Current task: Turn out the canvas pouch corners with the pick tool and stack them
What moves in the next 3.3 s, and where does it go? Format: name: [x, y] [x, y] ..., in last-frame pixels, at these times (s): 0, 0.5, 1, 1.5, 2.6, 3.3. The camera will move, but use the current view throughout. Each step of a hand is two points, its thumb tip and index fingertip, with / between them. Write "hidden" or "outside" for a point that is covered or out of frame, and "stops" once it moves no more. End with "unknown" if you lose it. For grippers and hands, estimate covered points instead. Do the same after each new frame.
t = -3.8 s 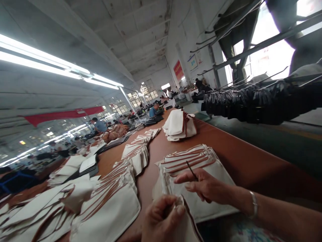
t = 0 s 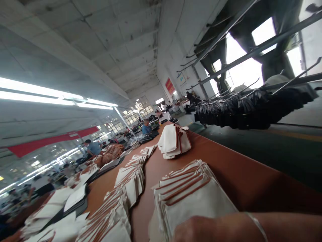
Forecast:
metal pick tool (snips): hidden [187, 196] [191, 218] [199, 225] [203, 221] [204, 236]
right hand: outside [184, 229]/[184, 222] outside outside outside outside

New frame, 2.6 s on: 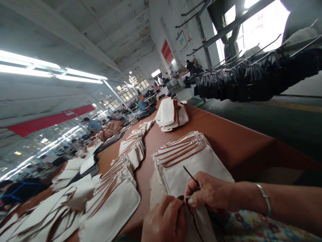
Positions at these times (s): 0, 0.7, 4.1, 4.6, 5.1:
metal pick tool (snips): [194, 179] [194, 190] hidden [153, 130] [188, 136]
cream canvas pouch with brown trim: [197, 224] [199, 230] hidden [143, 155] [156, 136]
left hand: [178, 210]/[184, 206] [176, 204]/[181, 212] unknown
right hand: [191, 206]/[187, 203] [196, 218]/[199, 218] unknown

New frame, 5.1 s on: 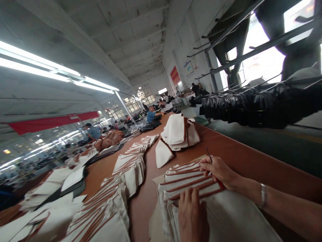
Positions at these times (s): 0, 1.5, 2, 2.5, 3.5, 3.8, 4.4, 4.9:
metal pick tool (snips): [211, 162] [212, 175] [222, 192] outside outside outside outside outside
cream canvas pouch with brown trim: [229, 218] [233, 223] outside outside outside outside outside outside
right hand: [199, 164]/[200, 167] [209, 184]/[212, 186] [224, 222]/[207, 217] outside outside outside outside outside

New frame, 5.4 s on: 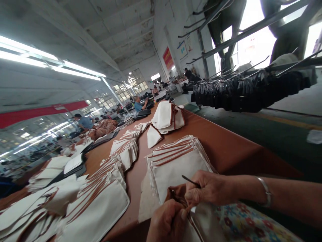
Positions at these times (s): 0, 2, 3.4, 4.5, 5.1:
metal pick tool (snips): [194, 184] [189, 178] [192, 182] [190, 181] [195, 185]
cream canvas pouch with brown trim: [202, 222] [169, 228] [191, 217] stops
right hand: [187, 204]/[200, 208] [186, 202]/[187, 200] [189, 204]/[189, 203] stops

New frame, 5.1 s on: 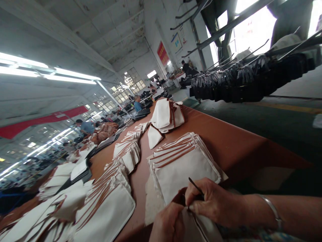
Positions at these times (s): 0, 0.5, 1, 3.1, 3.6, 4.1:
metal pick tool (snips): [198, 190] [209, 206] [203, 183] [140, 163] [182, 135] [223, 139]
cream canvas pouch with brown trim: [196, 226] [199, 233] [197, 230] [150, 193] [153, 136] [153, 136]
left hand: [181, 212]/[189, 219] [184, 205]/[190, 233] [195, 219]/[194, 234] unknown
right hand: [193, 209]/[190, 209] [198, 216]/[201, 224] [196, 204]/[197, 208] [138, 177]/[142, 175] [173, 137]/[175, 140] [210, 140]/[211, 144]

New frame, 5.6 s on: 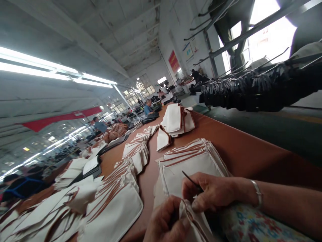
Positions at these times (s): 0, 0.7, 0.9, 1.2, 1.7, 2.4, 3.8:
metal pick tool (snips): [195, 184] [208, 193] [206, 217] [203, 181] [204, 182] hidden [201, 178]
cream canvas pouch with brown trim: [197, 225] [207, 233] [208, 236] [213, 229] [216, 232] outside [217, 233]
left hand: [191, 218]/[187, 220] [202, 215]/[205, 222] [205, 210]/[205, 224] [199, 207]/[199, 224] [200, 208]/[202, 221] [209, 214]/[205, 226] [204, 207]/[205, 222]
right hand: [196, 215]/[187, 204] [206, 213]/[201, 215] [210, 215]/[205, 214] [201, 200]/[204, 204] [208, 210]/[202, 209] [222, 228]/[218, 227] [198, 205]/[189, 194]

